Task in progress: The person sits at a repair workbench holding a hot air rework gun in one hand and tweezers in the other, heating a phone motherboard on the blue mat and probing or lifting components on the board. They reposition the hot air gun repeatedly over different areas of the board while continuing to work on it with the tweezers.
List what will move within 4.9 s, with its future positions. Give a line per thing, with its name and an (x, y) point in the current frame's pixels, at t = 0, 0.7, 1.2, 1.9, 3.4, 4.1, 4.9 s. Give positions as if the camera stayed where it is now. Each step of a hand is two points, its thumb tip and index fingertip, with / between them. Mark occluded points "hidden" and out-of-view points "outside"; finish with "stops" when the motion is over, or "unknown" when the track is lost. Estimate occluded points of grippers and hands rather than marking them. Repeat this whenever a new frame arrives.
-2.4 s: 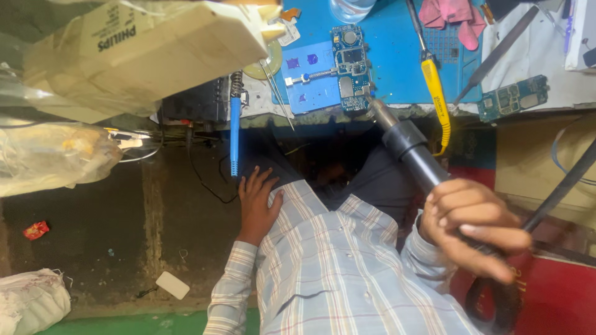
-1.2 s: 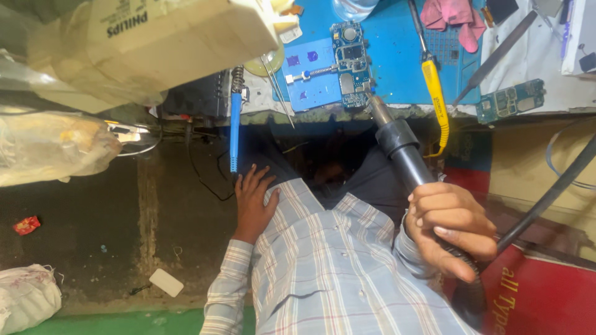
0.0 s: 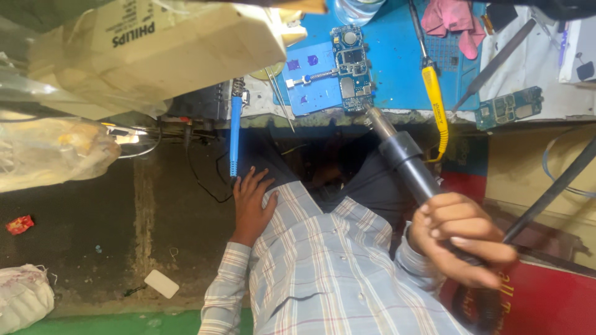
black hot air rework gun: (419, 181) (333, 175) (283, 161) (276, 161) (231, 153) (350, 160) (342, 118)
blue board holder with screw clamp: (312, 79) (312, 79) (312, 79) (312, 79) (312, 79) (312, 79) outside
blue phone motherboard: (353, 69) (353, 69) (353, 69) (353, 69) (353, 69) (353, 69) outside
blue-handled soldering iron: (235, 126) (235, 126) (235, 126) (235, 126) (235, 126) (235, 126) outside
left hand: (276, 193)/(272, 180) (227, 192)/(224, 178) (203, 188)/(200, 175) (200, 185)/(197, 171) (176, 180)/(174, 166) (91, 23)/outside (137, 4)/outside
right hand: (495, 289)/(465, 236) (386, 321)/(371, 253) (327, 311)/(321, 241) (316, 312)/(308, 238) (267, 322)/(272, 242) outside/(418, 260) (442, 275)/(410, 197)

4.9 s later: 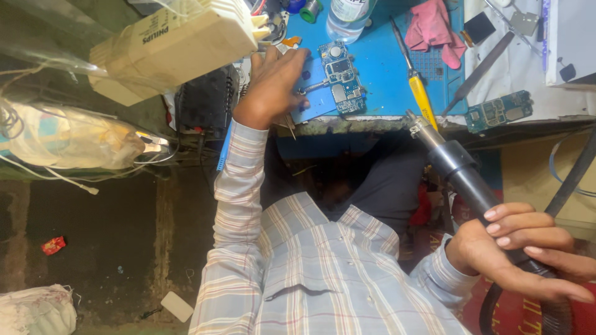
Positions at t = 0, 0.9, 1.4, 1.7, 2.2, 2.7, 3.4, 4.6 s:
black hot air rework gun: (473, 190) (466, 183) (428, 164) (397, 144) (406, 138) (413, 144) (380, 146) (440, 132)
blue board holder with screw clamp: (315, 87) (303, 89) (300, 86) (293, 108) stops
blue phone motherboard: (343, 79) (335, 82) (332, 82) (329, 103) stops
blue-handled soldering iron: (226, 144) (194, 142) (212, 143) stops
left hand: (304, 104)/(307, 56) (280, 92)/(297, 69) (279, 98)/(294, 63) (305, 129)/(293, 102) (296, 135)/(302, 123) (309, 141)/(306, 127) (310, 144)/(308, 132) (308, 147)/(302, 135)
right hand: (578, 301)/(535, 248) (578, 299)/(541, 245) (535, 262)/(498, 211) (482, 223)/(452, 180) (509, 214)/(473, 173) (522, 224)/(483, 177) (447, 226)/(427, 188) (584, 166)/(527, 151)

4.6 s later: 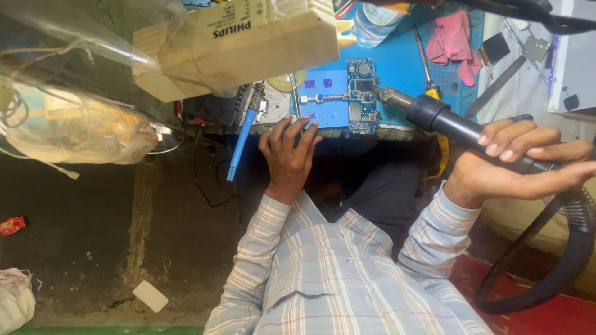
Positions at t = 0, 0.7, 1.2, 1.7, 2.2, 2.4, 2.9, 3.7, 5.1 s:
black hot air rework gun: (458, 128) (457, 126) (439, 132) (438, 134) (406, 155) (397, 159) (349, 169) (324, 156) (311, 172)
left hand: (318, 136)/(315, 124) (318, 139)/(315, 125) (314, 139)/(312, 125) (315, 140)/(312, 125) (327, 175)/(324, 171) (368, 223)/(377, 227) (341, 193)/(352, 206) (315, 183)/(331, 179) (313, 189)/(322, 205)
right hand: outside/(544, 151) outside/(527, 155) (568, 180)/(516, 155) (562, 188)/(510, 162) (468, 245)/(447, 199) (414, 257)/(420, 209) (333, 236)/(368, 201) outside outside

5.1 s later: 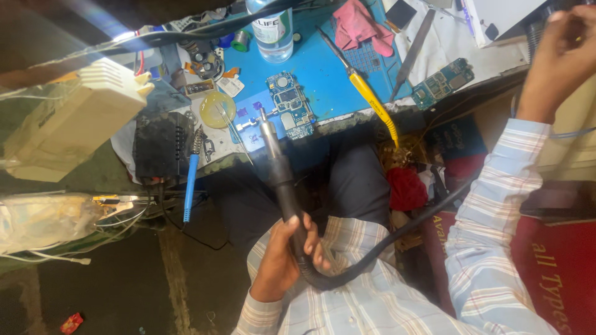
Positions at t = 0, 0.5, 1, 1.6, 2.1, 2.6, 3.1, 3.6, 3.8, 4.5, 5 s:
black hot air rework gun: (287, 199) (303, 195) (306, 190) (322, 191) (312, 176) (253, 170) (243, 170) (261, 168) (268, 174) (224, 209) (210, 214)
left hand: (293, 215)/(308, 226) (304, 212)/(328, 207) (307, 207)/(322, 216) (312, 214)/(339, 247) (366, 228)/(353, 221) (273, 269)/(254, 239) (233, 266)/(219, 231) (275, 261)/(246, 242) (329, 247)/(292, 238) (185, 307)/(198, 284) (164, 314)/(187, 286)
right hand: (560, 13)/(572, 2) (546, 16)/outside (475, 64)/(483, 47) (329, 203)/(315, 198) (323, 188)/(306, 180) (319, 262)/(320, 217) (305, 309)/(299, 272) (273, 187)/(255, 163) (286, 187)/(265, 167) (347, 318)/(331, 296) (320, 323)/(316, 293)

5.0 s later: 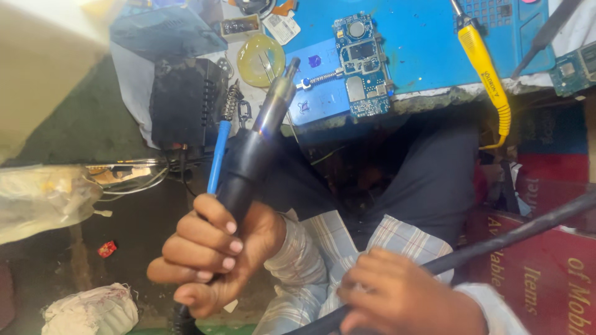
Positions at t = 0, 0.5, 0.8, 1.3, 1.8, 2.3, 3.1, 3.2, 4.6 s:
black hot air rework gun: (237, 190) (238, 222) (264, 222) (322, 166) (312, 146) (310, 139) (310, 128) (309, 125) (305, 124)
metal tweezers: (283, 110) (283, 110) (304, 140) (492, 183) (577, 187) (589, 156) (476, 94) (472, 88) (425, 72)
left hand: (175, 302)/(204, 270) (226, 332)/(238, 315) (267, 325)/(265, 323) (297, 267)/(298, 241) (274, 224)/(279, 213) (270, 200)/(272, 193) (266, 173)/(269, 173) stops
right hand: (347, 332)/(347, 297) (319, 123)/(292, 139) (327, 139)/(317, 153) (533, 208)/(527, 203) outside/(591, 179) outside/(594, 153) (450, 91)/(446, 74) (440, 85)/(437, 68) (406, 80)/(403, 65)

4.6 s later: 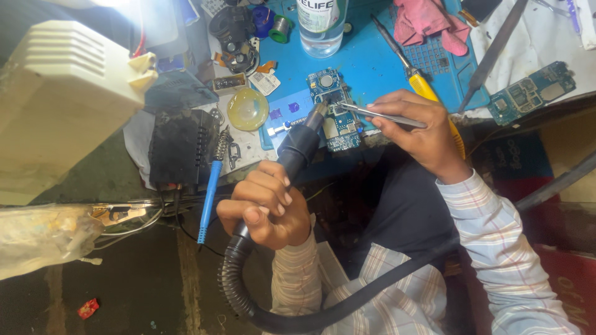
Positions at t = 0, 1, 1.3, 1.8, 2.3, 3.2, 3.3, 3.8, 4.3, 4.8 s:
black hot air rework gun: (291, 164) (292, 166) (290, 167) (286, 167) (286, 168) (282, 167) stops
metal tweezers: (384, 115) (356, 125) (361, 119) (389, 122) (391, 98) (389, 94) (388, 95) (380, 78) (374, 69) (368, 66)
left hand: (255, 208)/(257, 208) (255, 203)/(257, 207) (253, 202)/(256, 208) (245, 202)/(250, 209) (248, 202)/(251, 208) (243, 199)/(246, 205) (244, 200)/(247, 206) (243, 198)/(247, 204) (237, 197)/(243, 204) (244, 198)/(246, 203)
right hand: (376, 122)/(372, 110) (364, 140)/(360, 127) (374, 129)/(371, 123) (380, 123)/(383, 111) (392, 92)/(380, 91) (396, 87)/(381, 90) (396, 86)/(381, 88) (381, 77)/(371, 76) (378, 64)/(373, 70) (378, 61)/(367, 66)

